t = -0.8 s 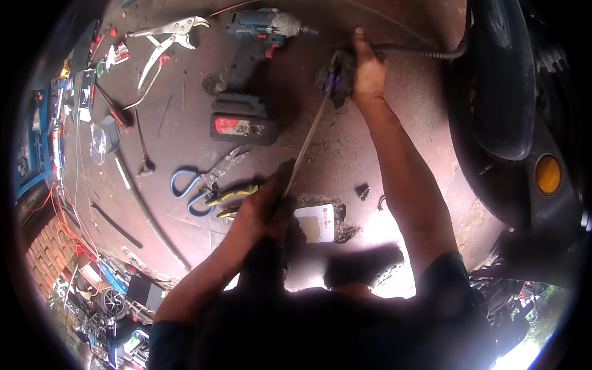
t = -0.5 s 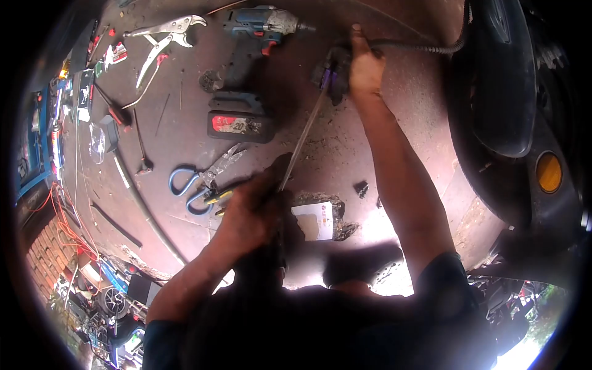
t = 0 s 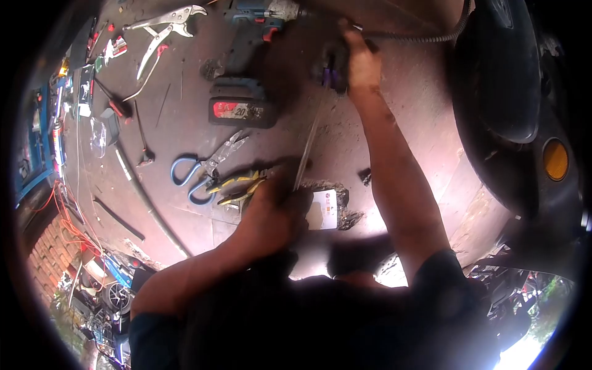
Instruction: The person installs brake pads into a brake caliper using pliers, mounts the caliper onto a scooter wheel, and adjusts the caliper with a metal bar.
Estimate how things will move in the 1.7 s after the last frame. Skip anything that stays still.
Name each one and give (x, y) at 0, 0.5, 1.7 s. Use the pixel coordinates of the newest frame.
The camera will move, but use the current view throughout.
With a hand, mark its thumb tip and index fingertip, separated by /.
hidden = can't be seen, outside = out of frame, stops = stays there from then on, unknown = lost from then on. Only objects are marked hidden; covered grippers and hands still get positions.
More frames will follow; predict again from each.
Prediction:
long metal bar: (308, 146) (327, 141) (336, 151)
left hand: (301, 199)/(301, 190) (325, 212)/(327, 204) (343, 209)/(346, 202)
right hand: (344, 22)/(339, 32) (362, 31)/(353, 37) (363, 39)/(363, 37)

